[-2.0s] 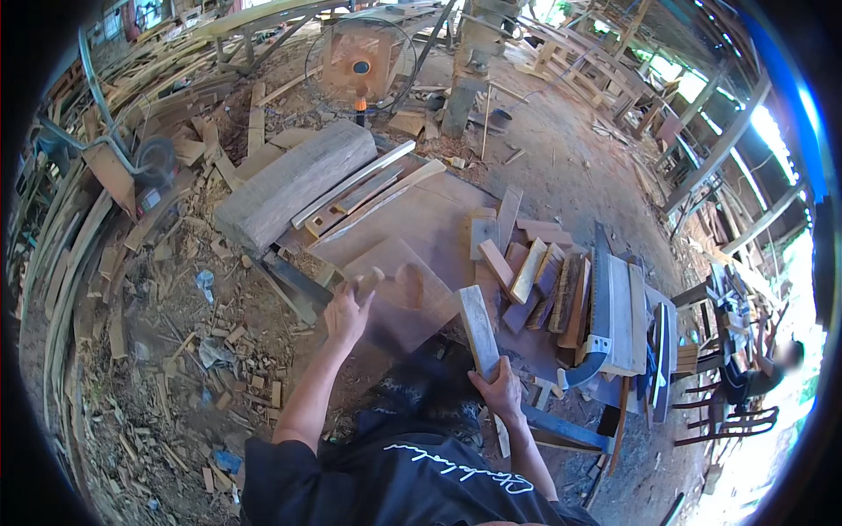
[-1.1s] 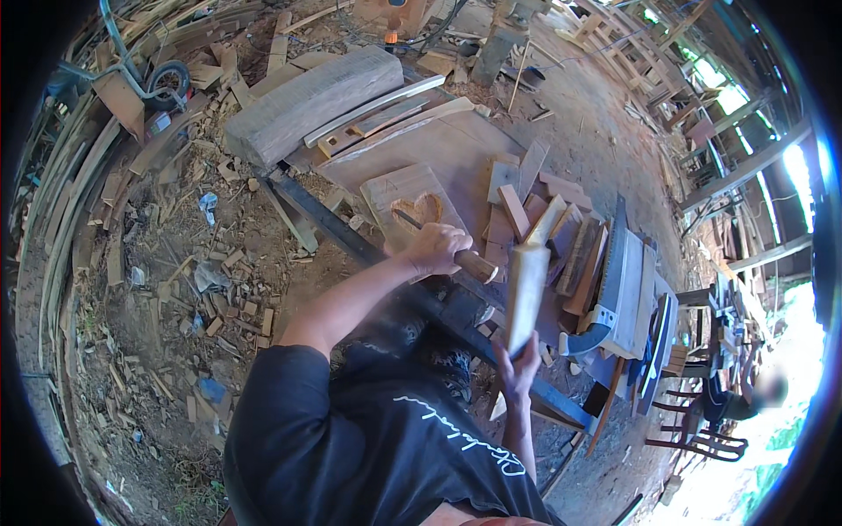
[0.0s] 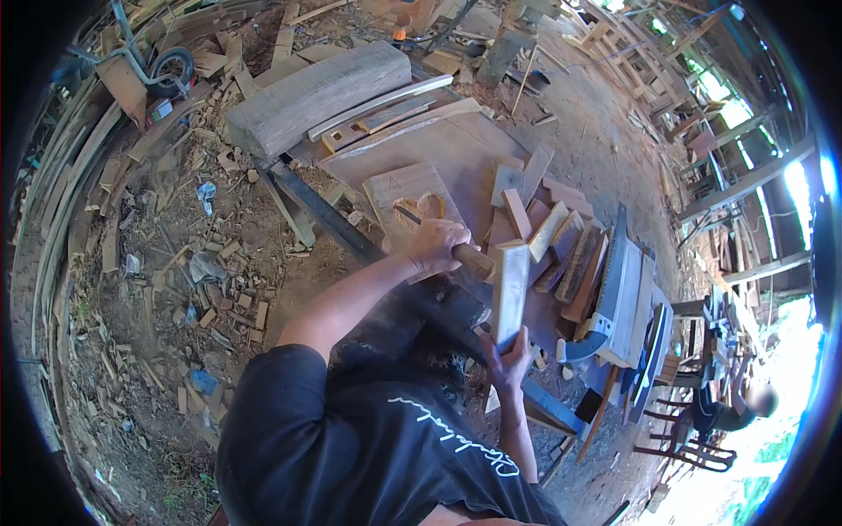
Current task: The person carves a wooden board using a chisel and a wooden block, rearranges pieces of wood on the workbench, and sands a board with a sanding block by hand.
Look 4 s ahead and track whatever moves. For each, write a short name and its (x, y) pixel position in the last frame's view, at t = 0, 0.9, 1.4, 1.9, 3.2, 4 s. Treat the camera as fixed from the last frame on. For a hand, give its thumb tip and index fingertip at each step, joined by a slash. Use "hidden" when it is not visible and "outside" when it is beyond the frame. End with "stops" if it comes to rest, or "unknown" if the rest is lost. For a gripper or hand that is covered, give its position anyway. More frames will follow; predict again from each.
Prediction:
long pale wooden block: (507, 320) (499, 310) (542, 330) (495, 311) (534, 318) (554, 341)
left hand: (470, 254)/(461, 245) (469, 250)/(459, 243) (460, 258)/(465, 247) (464, 254)/(455, 245) (455, 252)/(453, 242) (455, 246)/(452, 233)
right hand: (485, 339)/(507, 338) (482, 336)/(505, 329) (502, 346)/(525, 337) (478, 338)/(501, 327) (507, 331)/(523, 328) (501, 347)/(534, 318)

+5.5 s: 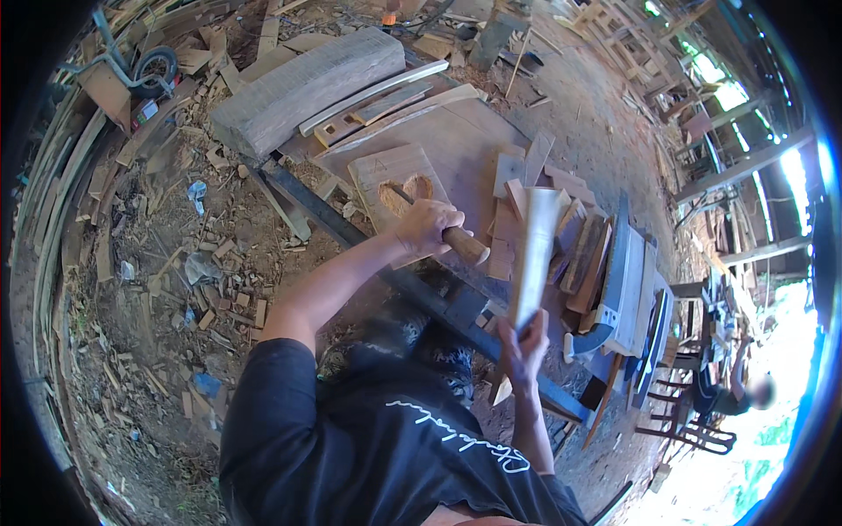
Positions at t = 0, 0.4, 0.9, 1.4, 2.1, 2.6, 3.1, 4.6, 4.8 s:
wooden-handled chisel: (438, 224) (439, 224) (439, 227) (433, 224) (433, 220) (439, 222) (410, 234) (497, 252) (498, 247)
long pale wooden block: (529, 287) (538, 291) (604, 319) (500, 287) (493, 284) (530, 290) (509, 311) (584, 339) (611, 343)
board with carved heart: (404, 193) (404, 193) (404, 193) (404, 193) (404, 193) (404, 193) (404, 193) (412, 223) (412, 223)
left hand: (467, 235)/(451, 224) (461, 242)/(453, 231) (457, 244)/(457, 233) (455, 236)/(450, 228) (458, 234)/(450, 222) (464, 232)/(449, 226) (436, 248)/(426, 228) (519, 258)/(510, 250) (519, 250)/(510, 244)
right hand: (503, 322)/(521, 317) (506, 326)/(526, 321) (536, 346)/(559, 327) (486, 331)/(508, 322) (486, 325)/(508, 313) (503, 325)/(522, 324) (489, 337)/(511, 338) (539, 385)/(565, 366) (557, 382)/(586, 365)

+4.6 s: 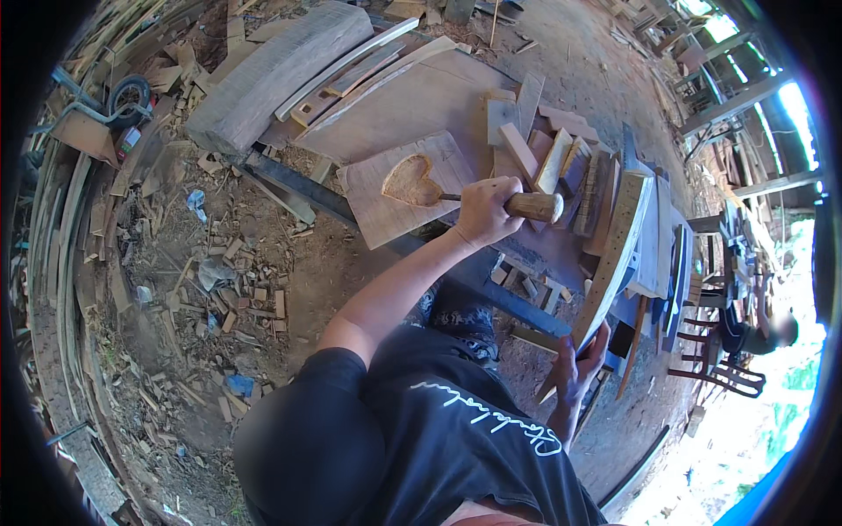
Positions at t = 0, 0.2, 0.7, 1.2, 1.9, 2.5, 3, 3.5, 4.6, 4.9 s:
wooden-handled chisel: (500, 203) (500, 197) (504, 187) (505, 197) (500, 181) (498, 198) (488, 167) stops
long pale wooden block: (605, 285) (634, 288) (572, 265) (593, 275) (601, 258) (608, 266) (646, 238) (601, 229) (607, 227) (584, 237)
left hand: (524, 206)/(513, 199) (524, 197)/(512, 192) (531, 189)/(521, 181) (529, 201)/(523, 193) (523, 177)/(515, 172) (522, 203)/(519, 190) (515, 161)/(506, 150) (513, 156)/(506, 150) (508, 158)/(504, 149) (511, 163)/(508, 155)
right hand: (563, 338)/(589, 315) (581, 334)/(610, 313) (560, 313)/(575, 290) (566, 315)/(581, 297) (567, 303)/(585, 282) (575, 311)/(597, 290) (586, 312)/(630, 279) (563, 287)/(595, 257) (569, 283)/(597, 256) (557, 291)/(581, 265)

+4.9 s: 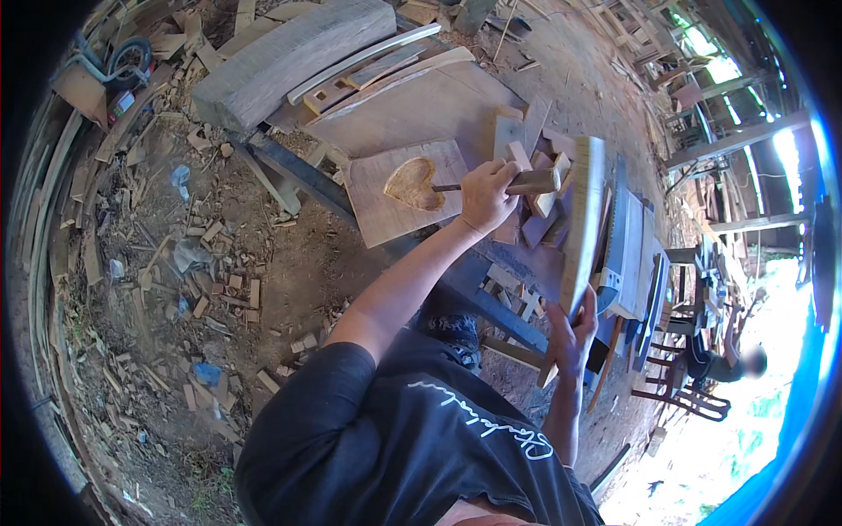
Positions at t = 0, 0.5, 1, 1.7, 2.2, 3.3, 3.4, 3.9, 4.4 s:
wooden-handled chisel: (496, 184) (493, 176) (490, 179) (486, 170) (494, 177) (481, 217) (477, 223) (470, 231) (477, 219)
long pale wooden block: (578, 256) (649, 258) (655, 251) (572, 231) (578, 246) (571, 283) (549, 279) (582, 283) (547, 280)
left hand: (516, 180)/(517, 171) (511, 173)/(510, 163) (505, 171)/(506, 163) (509, 161)/(501, 154) (529, 179)/(516, 170) (508, 233)/(499, 217) (502, 239)/(495, 222) (492, 250)/(490, 234) (500, 236)/(493, 221)
right hand: (549, 305)/(571, 282) (579, 313)/(615, 286) (584, 309)/(620, 285) (563, 276)/(582, 245) (565, 297)/(576, 265) (546, 324)/(564, 293) (542, 327)/(563, 294) (554, 329)/(569, 301) (546, 323)/(561, 294)

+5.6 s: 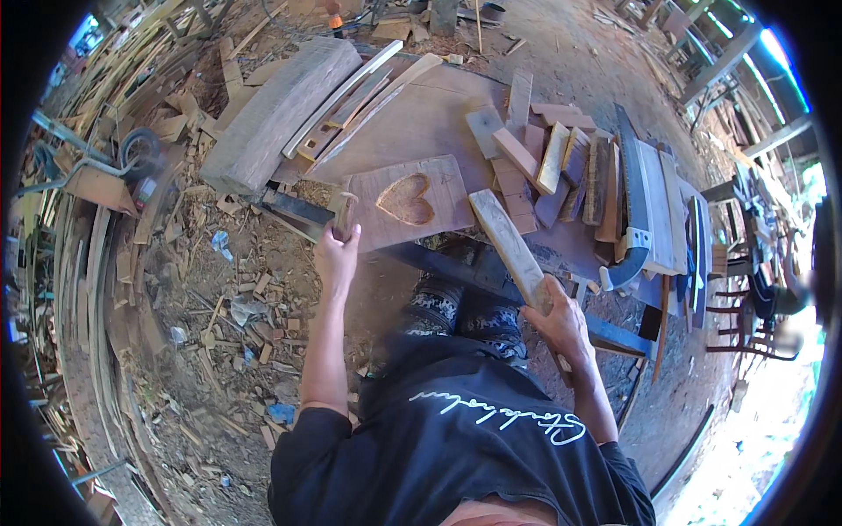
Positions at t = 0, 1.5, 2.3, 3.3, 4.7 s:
wooden-handled chisel: (342, 224) (471, 235) (461, 228) (452, 227) (453, 234)
long pale wooden block: (524, 272) (543, 285) (625, 308) (626, 299) (558, 270)
left hand: (358, 223)/(343, 225) (497, 244)/(487, 236) (482, 238)/(473, 229) (474, 238)/(464, 230) (476, 245)/(466, 235)
right hand: (525, 313)/(548, 277) (531, 330)/(552, 314) (545, 335)/(566, 316) (545, 327)/(571, 306) (540, 318)/(559, 312)

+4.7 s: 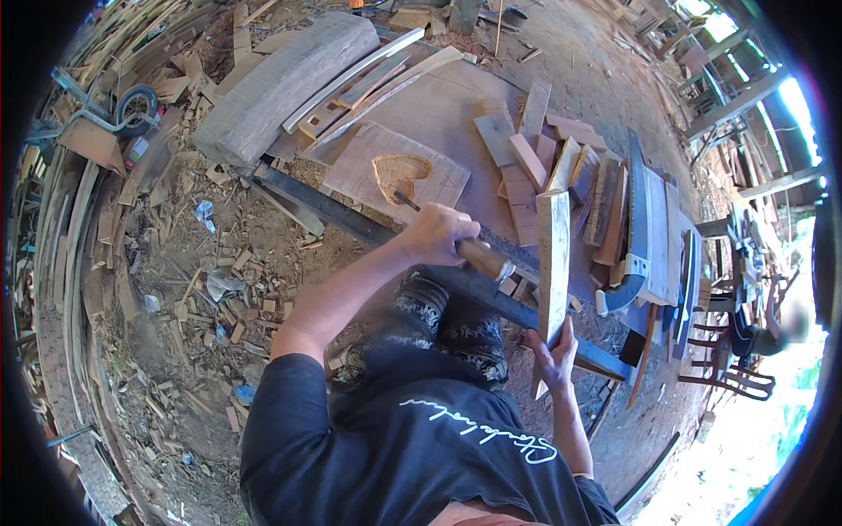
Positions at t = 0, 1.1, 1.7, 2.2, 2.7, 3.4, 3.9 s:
wooden-handled chisel: (451, 235) (427, 201) (485, 253) (467, 253) (454, 248) (447, 235) (442, 225)
long pale wooden block: (553, 287) (548, 299) (579, 317) (529, 311) (574, 316) (588, 354) (559, 306)
board with carved heart: (397, 178) (401, 180) (431, 197) stops
left hand: (473, 250)/(465, 239) (451, 213)/(448, 196) (512, 262)/(505, 253) (497, 266)/(485, 257) (481, 271)/(464, 258) (468, 253)/(460, 245) (466, 245)/(455, 235)
right hand: (529, 333)/(548, 328) (524, 349)/(547, 337) (540, 363)/(564, 353) (516, 363)/(542, 347) (520, 359)/(549, 338) stops

